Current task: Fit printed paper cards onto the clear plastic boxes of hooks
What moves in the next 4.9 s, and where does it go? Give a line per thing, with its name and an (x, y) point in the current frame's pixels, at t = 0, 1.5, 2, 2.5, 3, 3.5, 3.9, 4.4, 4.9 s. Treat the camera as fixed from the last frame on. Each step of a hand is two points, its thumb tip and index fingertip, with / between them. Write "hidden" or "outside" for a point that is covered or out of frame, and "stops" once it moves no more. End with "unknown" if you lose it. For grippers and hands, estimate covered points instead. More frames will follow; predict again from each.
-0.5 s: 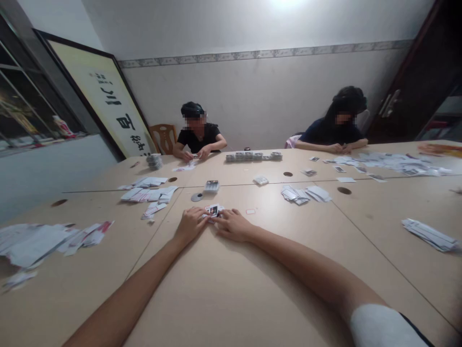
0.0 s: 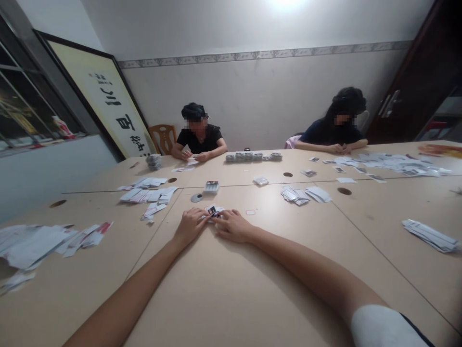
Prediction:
printed paper card label: (213, 210) (249, 141) (239, 152) (233, 149) (240, 158) (240, 156) (240, 154) (239, 151) (234, 151)
white backing paper: (214, 212) (248, 150) (240, 161) (237, 163) (241, 164) (240, 163) (240, 161) (239, 159) (237, 159)
left hand: (209, 217)/(210, 217) (248, 152)/(250, 165) (242, 166)/(238, 167) (233, 161)/(238, 164) (228, 160)/(234, 159) (227, 157)/(233, 156) (227, 155)/(234, 156) (226, 153)/(232, 153) (226, 149)/(228, 148)
right hand: (215, 234)/(209, 219) (242, 153)/(257, 157) (237, 161)/(246, 168) (239, 166)/(244, 171) (238, 164)/(249, 169) (239, 163)/(249, 167) (239, 163)/(247, 168) stops

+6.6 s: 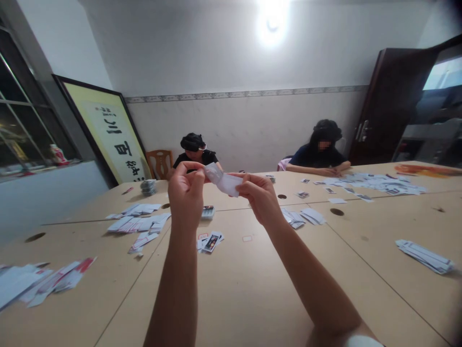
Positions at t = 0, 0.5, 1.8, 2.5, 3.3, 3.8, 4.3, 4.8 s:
printed paper card label: (214, 173) (205, 172) (232, 183) (227, 183) (235, 178) stops
white backing paper: (229, 184) (225, 186) (237, 196) (237, 198) (235, 191) stops
left hand: (206, 168)/(202, 169) (197, 166)/(196, 169) (224, 181)/(223, 181) (219, 176)/(218, 177) (227, 176)/(226, 177) (231, 183)/(233, 183) stops
right hand: (235, 188)/(241, 194) (230, 189)/(240, 194) (250, 193)/(255, 197) (237, 194)/(247, 200) (236, 181)/(237, 188) (242, 180)/(244, 182) stops

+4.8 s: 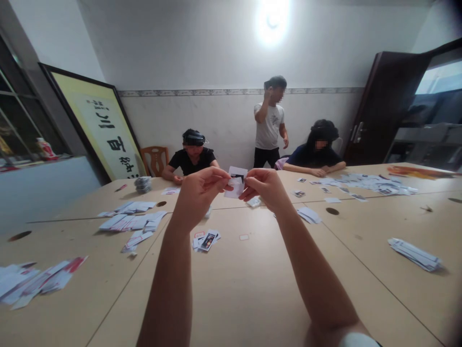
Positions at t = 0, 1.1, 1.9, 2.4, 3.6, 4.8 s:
printed paper card label: (237, 176) (223, 172) (208, 170) hidden (204, 159) (229, 173)
white backing paper: (235, 187) (230, 192) (225, 192) (240, 226) stops
left hand: (232, 180)/(230, 180) (216, 169)/(215, 168) (205, 171)/(203, 171) unknown
right hand: (243, 181)/(244, 183) (239, 187)/(240, 190) (230, 189)/(232, 193) (246, 207)/(249, 206) unknown

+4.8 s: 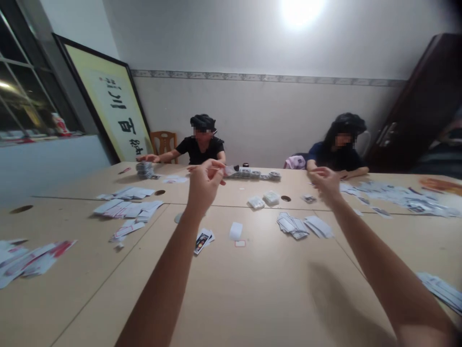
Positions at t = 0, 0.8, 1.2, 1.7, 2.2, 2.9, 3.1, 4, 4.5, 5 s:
printed paper card label: (228, 171) (270, 189) (266, 188) (253, 190) (247, 194) (288, 182) (302, 177) outside outside (385, 195)
left hand: (224, 168)/(224, 170) (263, 201)/(270, 200) (262, 189)/(256, 195) (246, 193)/(242, 174) (239, 196)/(244, 180) (243, 226)/(240, 221) (246, 229)/(243, 222) (329, 219)/(321, 211) (271, 210)/(269, 204) (198, 226)/(194, 224)
right hand: (304, 168)/(305, 173) (272, 184)/(276, 183) (266, 186)/(273, 188) (262, 190)/(268, 187) (251, 195)/(252, 193) (288, 180)/(292, 178) (302, 176)/(307, 174) outside outside (382, 188)/(412, 180)

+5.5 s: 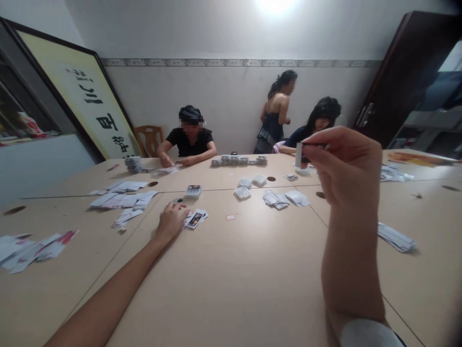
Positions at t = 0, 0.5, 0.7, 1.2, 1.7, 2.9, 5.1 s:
printed paper card label: (302, 155) (353, 154) (415, 150) (434, 142) (375, 142) (234, 134) (257, 127)
clear plastic box of hooks: (242, 193) (242, 193) (247, 192) (247, 183) (241, 191) (168, 142) (242, 157)
left hand: (188, 209)/(186, 209) (233, 196)/(231, 189) (244, 192)/(242, 186) (241, 184)/(239, 178) (240, 190)/(239, 184) (211, 187)/(211, 154) unknown
right hand: (299, 149)/(312, 143) (346, 147)/(370, 132) (400, 143)/(448, 125) (419, 134)/outside (367, 137)/(399, 119) (218, 158)/(240, 131) (235, 160)/(258, 115)

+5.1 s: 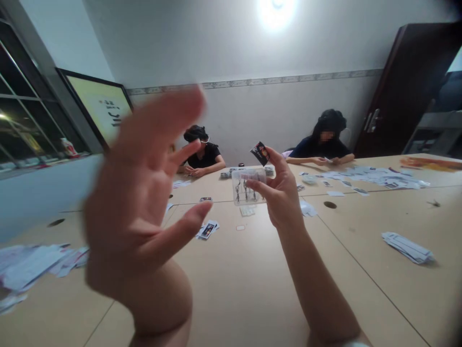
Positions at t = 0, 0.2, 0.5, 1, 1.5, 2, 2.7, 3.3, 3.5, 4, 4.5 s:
printed paper card label: (260, 152) (258, 155) (251, 157) (264, 149) (263, 151) (266, 149) (266, 150) (253, 158) (256, 160) (266, 161) (268, 151)
clear plastic box of hooks: (249, 186) (248, 190) (241, 194) (238, 188) (236, 183) (247, 179) (238, 179) (235, 179) (237, 180) (244, 178) (241, 184)
left hand: (208, 217)/(166, 120) (220, 197)/(239, 179) (229, 200)/(237, 192) (236, 186)/(230, 192) (236, 183)/(231, 184) (253, 185)/(254, 175) (236, 182)/(244, 178) (226, 177)/(235, 172) (245, 186)/(244, 173) (255, 181)/(253, 172) (246, 180)/(238, 170)
right hand: (244, 180)/(261, 142) (244, 182)/(260, 147) (236, 185)/(253, 151) (249, 176)/(267, 140) (249, 177)/(265, 144) (251, 172)/(269, 143) (242, 170)/(278, 141) (245, 172)/(261, 152) (248, 169)/(263, 153) (254, 165)/(266, 155) (247, 171)/(276, 146)

